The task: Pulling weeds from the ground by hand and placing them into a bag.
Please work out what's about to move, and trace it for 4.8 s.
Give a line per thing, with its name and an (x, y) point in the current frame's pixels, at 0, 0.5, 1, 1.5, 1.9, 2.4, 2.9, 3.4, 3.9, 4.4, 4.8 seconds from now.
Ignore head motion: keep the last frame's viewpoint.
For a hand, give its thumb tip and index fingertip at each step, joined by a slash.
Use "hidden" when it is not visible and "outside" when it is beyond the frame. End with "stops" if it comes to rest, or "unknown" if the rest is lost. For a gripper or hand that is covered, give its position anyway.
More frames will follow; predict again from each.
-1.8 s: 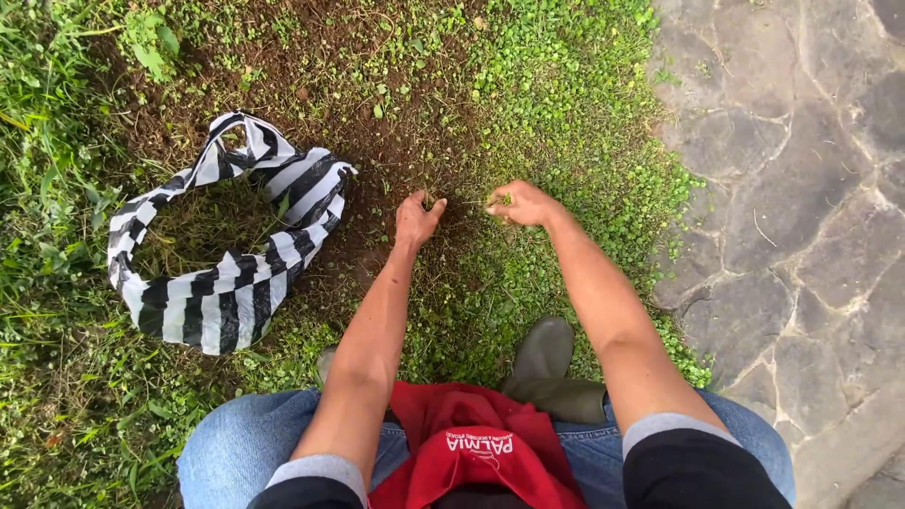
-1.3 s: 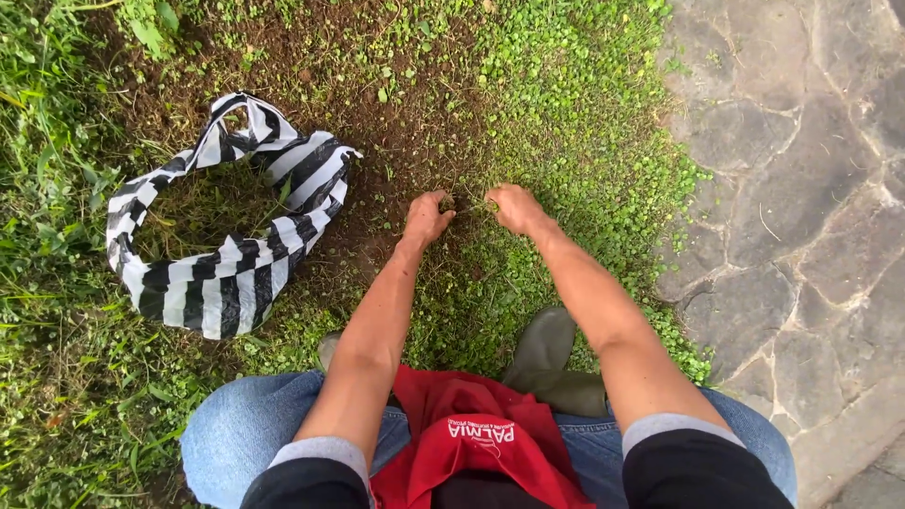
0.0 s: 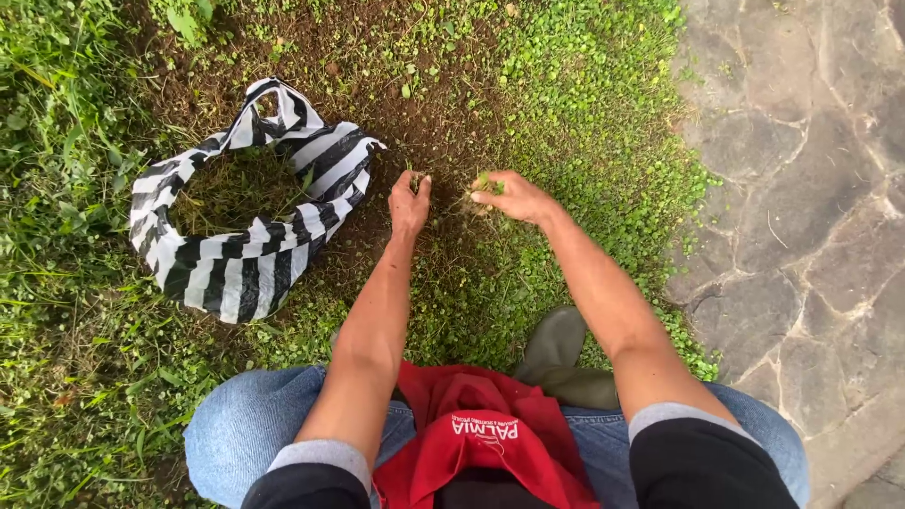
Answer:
large clump of weeds: (486, 187) (483, 146) (448, 214) (479, 170) (441, 225) (467, 210) (456, 207) (420, 246) (404, 269) (484, 173) (475, 199)
small tuft of weeds: (416, 181) (403, 181) (408, 203) (416, 216) (385, 193) (409, 238) (427, 255) (394, 234) (356, 175) (409, 191) (442, 215)
left hand: (427, 180)/(424, 181) (413, 170)/(418, 185) (414, 202)/(414, 195) (425, 222)/(418, 218) (398, 190)/(396, 196) (413, 242)/(416, 236) (424, 263)/(433, 257) (408, 231)/(410, 231) (380, 171)/(378, 173) (420, 192)/(420, 189) (453, 227)/(448, 218)
right hand: (475, 198)/(472, 187) (479, 130)/(480, 126) (458, 217)/(445, 211) (462, 165)/(457, 158) (440, 262)/(425, 236) (456, 212)/(451, 210) (453, 215)/(442, 211) (419, 284)/(413, 252) (422, 287)/(399, 284) (482, 180)/(473, 173) (489, 202)/(480, 200)

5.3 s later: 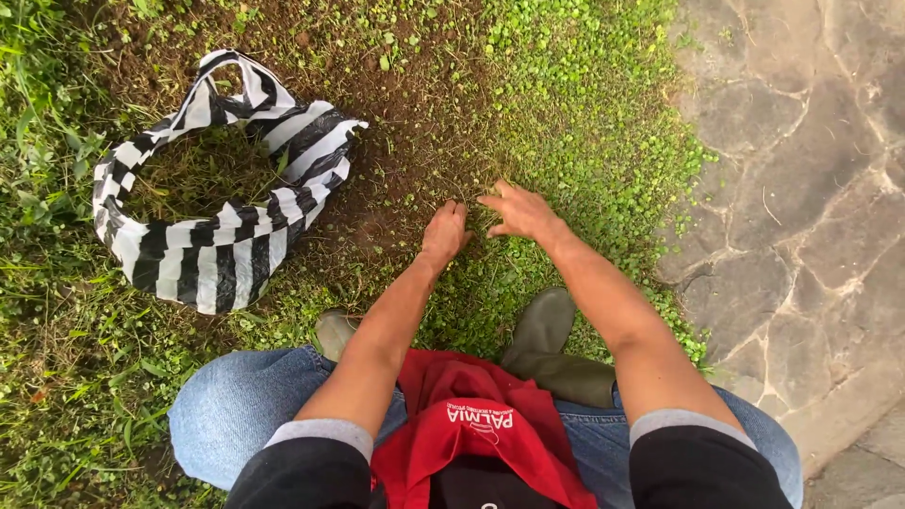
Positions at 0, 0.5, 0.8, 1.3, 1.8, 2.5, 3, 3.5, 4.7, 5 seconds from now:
large clump of weeds: (493, 202) (485, 211) (485, 213) (502, 159) (487, 211) (502, 177) (521, 186) (517, 152) (492, 134) (503, 135)
small tuft of weeds: (464, 215) (465, 220) (470, 212) (472, 210) (456, 171) (461, 211) (453, 181) (456, 178) (426, 161) (438, 149)
left hand: (473, 240)/(459, 215) (464, 230)/(460, 218) (467, 217)/(470, 208) (475, 230)/(474, 221) (460, 177)/(457, 178) (457, 209)/(463, 215) (462, 183)/(458, 176) (458, 186)/(463, 176) (417, 150)/(428, 148) (446, 146)/(434, 156)
right hand: (491, 237)/(478, 200) (492, 230)/(480, 210) (503, 223)/(495, 219) (499, 162)/(490, 154) (499, 219)/(487, 218) (515, 183)/(495, 172) (514, 187)/(513, 171) (509, 158)/(509, 150) (500, 143)/(495, 130) (490, 143)/(491, 133)

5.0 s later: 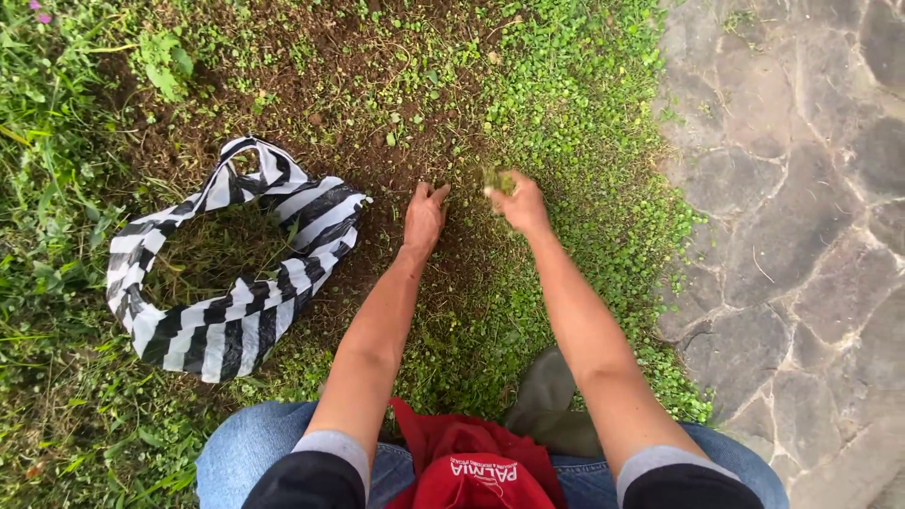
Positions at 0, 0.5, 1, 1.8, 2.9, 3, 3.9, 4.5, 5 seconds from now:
black and white striped plastic bag: (229, 264) (229, 264) (229, 264) (225, 292) (230, 272) stops
large clump of weeds: (499, 181) (488, 203) (443, 138) (334, 184) hidden hidden hidden hidden hidden
small bunch of weed sprigs: hidden hidden hidden hidden hidden hidden (465, 199) (472, 203) (465, 224)
left hand: (446, 192)/(435, 202) (444, 193)/(443, 185) (415, 125)/(423, 128) (183, 232)/(189, 224) (311, 148)/(296, 128) (373, 166)/(369, 152) (415, 215)/(404, 210) (404, 186)/(407, 188) (421, 211)/(418, 200)
right hand: (487, 190)/(488, 180) (482, 208)/(493, 187) (429, 147)/(450, 116) (332, 191)/(334, 163) (400, 203)/(404, 196) (439, 202)/(439, 197) (459, 203)/(457, 205) (476, 201)/(472, 197) (457, 238)/(458, 220)

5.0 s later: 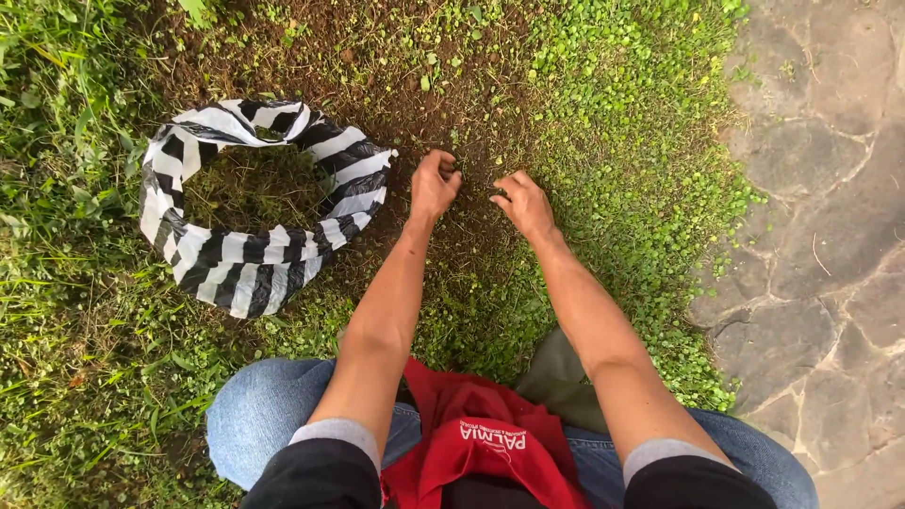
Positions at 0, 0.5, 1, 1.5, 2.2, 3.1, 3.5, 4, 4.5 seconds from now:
small bunch of weed sprigs: (499, 191) (543, 157) (513, 161) (536, 170) (500, 190) (509, 200) (520, 152) (508, 186) (549, 164)
left hand: (455, 174)/(453, 163) (464, 184)/(458, 175) (452, 172)/(451, 171) (473, 209)/(468, 202) (446, 177)/(444, 178) (462, 200)/(463, 203) (450, 167)/(448, 171) (443, 183)/(436, 180) (457, 180)/(456, 180)
right hand: (490, 205)/(493, 186) (548, 151)/(545, 146) (507, 161)/(508, 158) (536, 167)/(533, 167) (498, 192)/(494, 191) (503, 203)/(505, 203) (520, 147)/(519, 141) (507, 186)/(505, 187) (550, 153)/(547, 150)

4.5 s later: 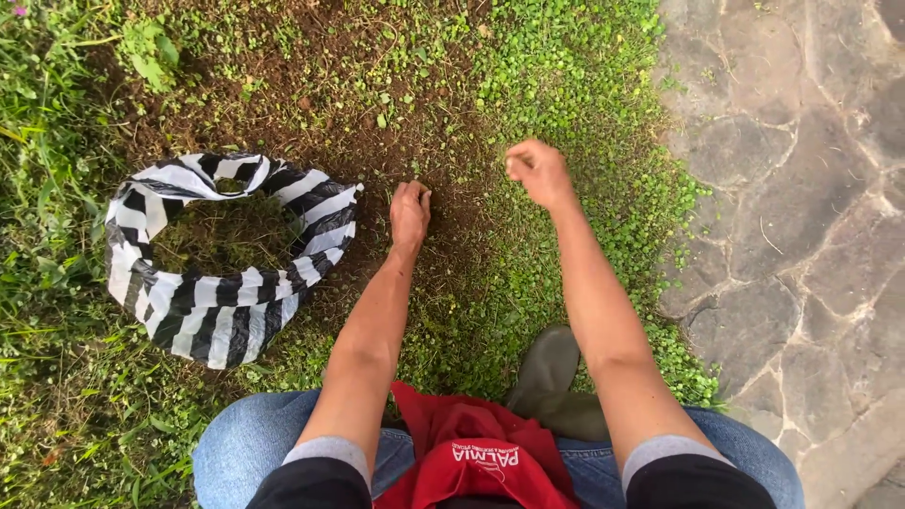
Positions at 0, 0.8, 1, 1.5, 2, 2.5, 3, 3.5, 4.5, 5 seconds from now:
small bunch of weed sprigs: (512, 164) (482, 197) (485, 195) (499, 140) (496, 203) (492, 189) (493, 188) (478, 191) (509, 111) (491, 126)
left hand: (426, 190)/(425, 190) (428, 183)/(428, 186) (429, 186)/(428, 188) (433, 187)/(429, 190) (436, 186)/(433, 190) (434, 187)/(430, 191) (434, 189)/(431, 193) (434, 190)/(431, 193) (423, 172)/(418, 174) (425, 152)/(421, 155)
right hand: (511, 153)/(508, 151) (477, 204)/(482, 193) (485, 194)/(488, 196) (498, 138)/(493, 133) (492, 205)/(493, 204) (489, 187)/(489, 181) (492, 188)/(492, 190) (474, 194)/(474, 179) (510, 109)/(508, 105) (487, 121)/(491, 106)

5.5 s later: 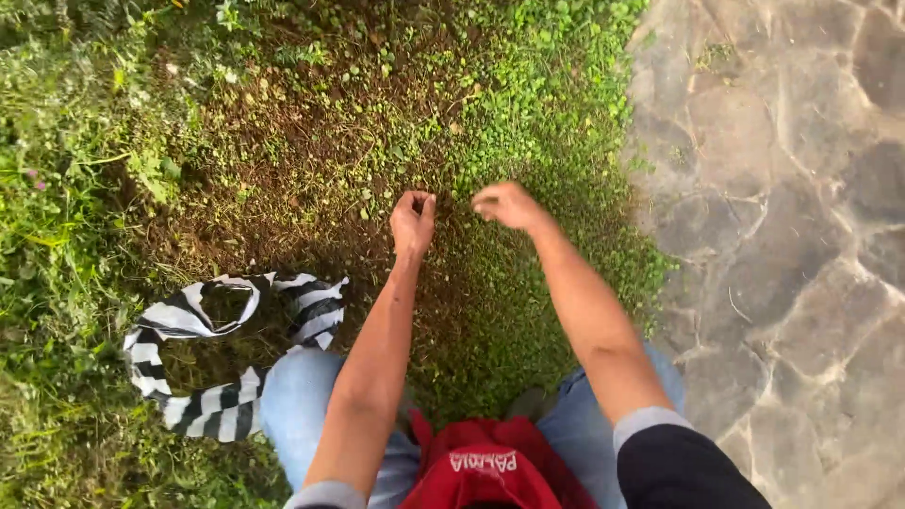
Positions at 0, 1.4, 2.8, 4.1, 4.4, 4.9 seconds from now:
small bunch of weed sprigs: (479, 206) (511, 191) (488, 202) (473, 227) (475, 226) (491, 185)
left hand: (434, 195)/(430, 198) (451, 220)/(438, 204) (455, 224)/(449, 219) (448, 238)/(447, 236) (453, 243)/(448, 240) (470, 258)/(453, 228)
right hand: (476, 208)/(471, 206) (512, 194)/(508, 189) (480, 207)/(477, 195) (476, 232)/(465, 226) (483, 232)/(474, 228) (493, 182)/(491, 182)

